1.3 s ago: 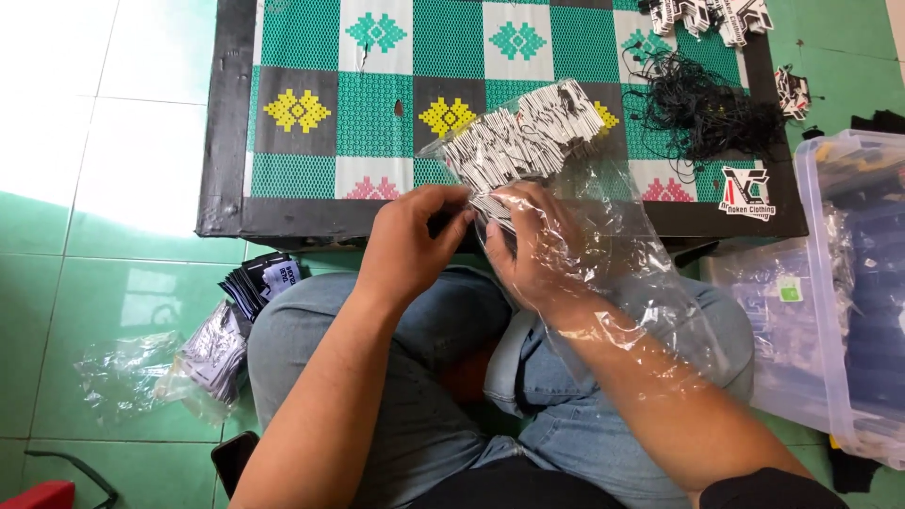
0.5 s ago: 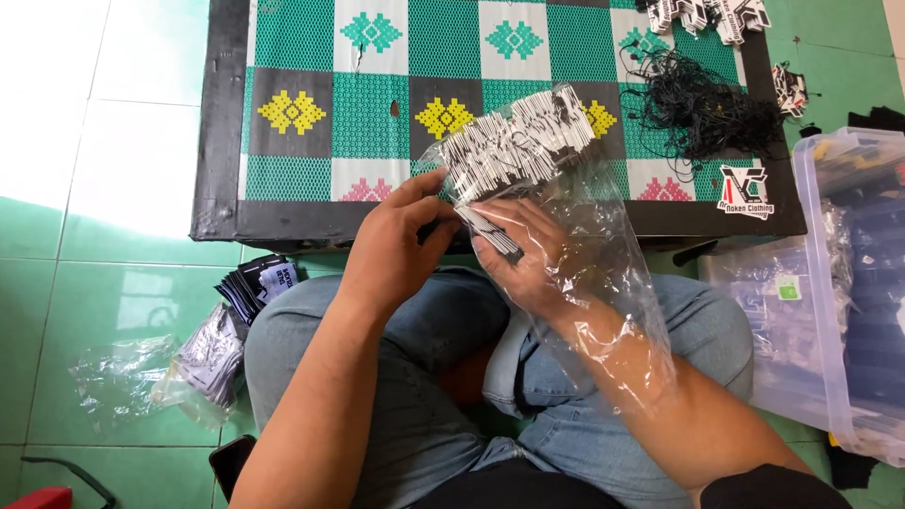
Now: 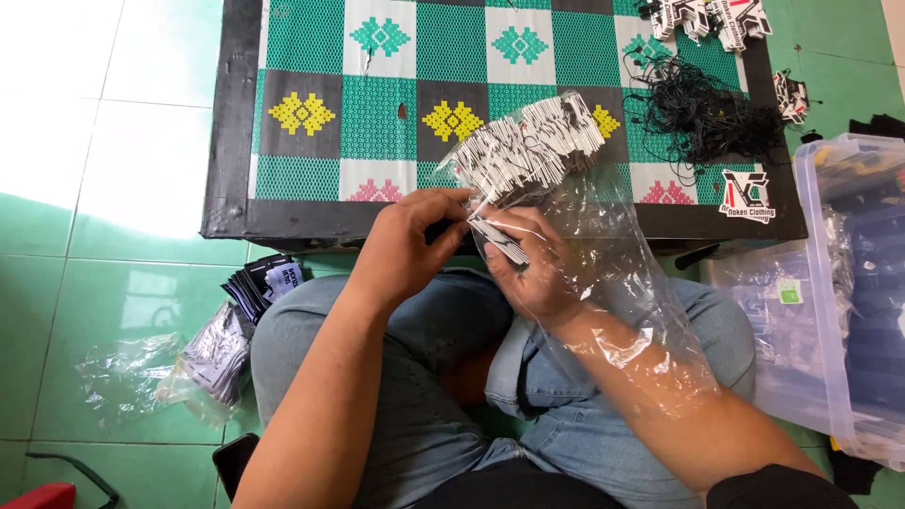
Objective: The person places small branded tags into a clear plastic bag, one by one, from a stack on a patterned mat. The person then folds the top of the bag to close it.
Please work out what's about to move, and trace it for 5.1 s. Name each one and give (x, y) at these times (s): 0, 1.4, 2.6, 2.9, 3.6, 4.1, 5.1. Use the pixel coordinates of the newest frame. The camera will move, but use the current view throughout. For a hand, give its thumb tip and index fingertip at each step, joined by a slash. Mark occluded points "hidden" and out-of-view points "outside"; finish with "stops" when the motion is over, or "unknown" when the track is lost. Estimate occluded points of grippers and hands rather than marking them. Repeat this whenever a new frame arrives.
small stack of white tags: (498, 239) (492, 215) (480, 207) (477, 208) (477, 197) (477, 195) hidden
right hand: (484, 244)/(487, 221) (474, 218)/(491, 206) (496, 222)/(485, 196) (491, 207)/(483, 195) (486, 211)/(496, 213) (481, 217)/(502, 208) (486, 215)/(478, 213)

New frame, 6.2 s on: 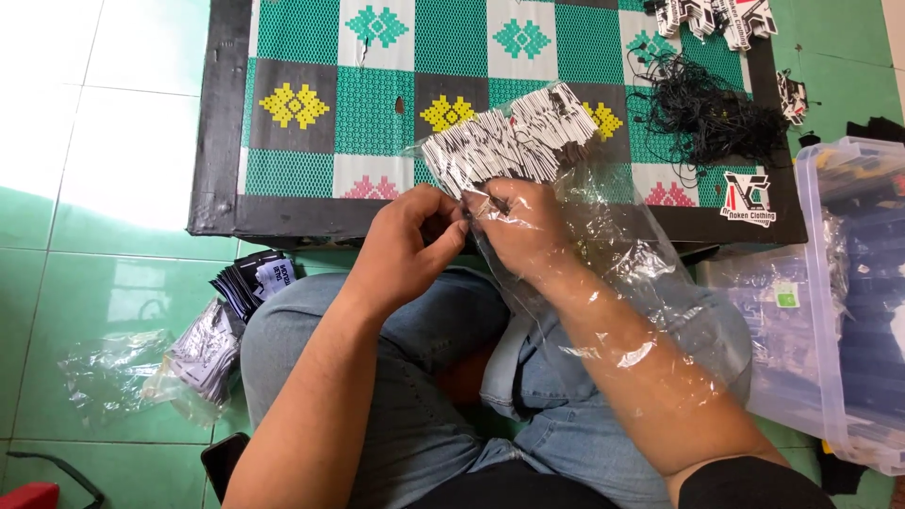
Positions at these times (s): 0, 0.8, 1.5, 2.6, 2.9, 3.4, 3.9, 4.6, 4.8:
clear plastic bag of tags: (563, 226) (556, 224) (568, 224) (575, 218) (568, 215) (549, 195) (539, 187) (536, 185) (553, 190)
left hand: (463, 224)/(460, 227) (448, 216)/(447, 217) (556, 83)/(525, 56) (569, 135)/(543, 85) (562, 123)/(541, 78) (486, 73)/(466, 49) (447, 96)/(429, 59) (445, 104)/(420, 57) (480, 140)/(430, 65)
right hand: (466, 195)/(482, 218) (462, 200)/(470, 204) (527, 206)/(546, 223) (519, 213)/(519, 203) (518, 223)/(516, 211) (509, 188)/(529, 125) (485, 200)/(498, 110) (467, 199)/(489, 110) (484, 199)/(500, 132)

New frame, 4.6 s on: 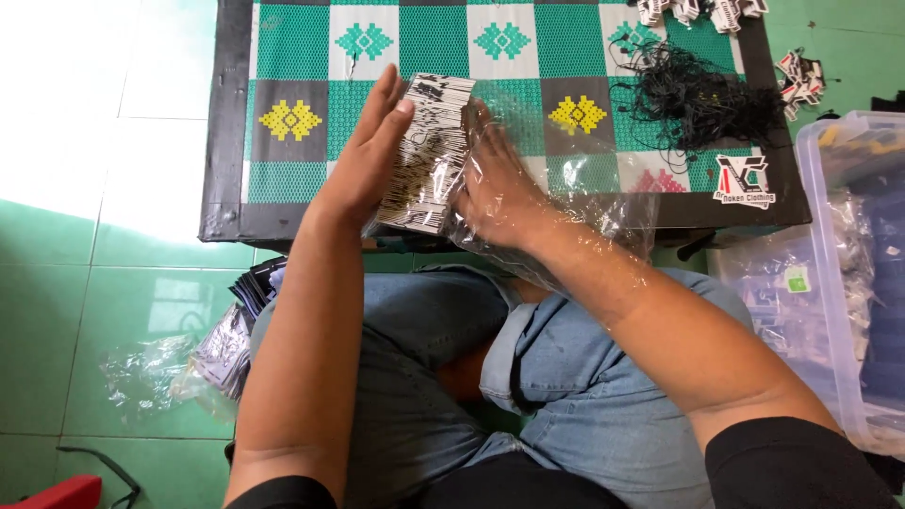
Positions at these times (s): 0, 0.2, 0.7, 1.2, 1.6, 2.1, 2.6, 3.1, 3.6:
clear plastic bag of tags: (509, 177) (524, 180) (500, 171) (468, 120) (468, 120) (468, 120) (468, 120) (468, 120) (446, 111)
bunch of white, red and black logo tags: hidden hidden hidden hidden hidden hidden hidden (677, 112) (552, 152)
left hand: (408, 105)/(390, 64) (444, 136)/(398, 71) (498, 158)/(475, 93) (448, 133)/(427, 88) (423, 117)/(406, 87) (382, 102)/(371, 77) (403, 106)/(380, 79) (588, 218)/(571, 163) (541, 177)/(541, 187)
right hand: (451, 196)/(463, 109) (461, 193)/(477, 129) (602, 213)/(563, 169) outside/(720, 4) outside outside outside (688, 105)/(671, 99) (547, 153)/(528, 143)

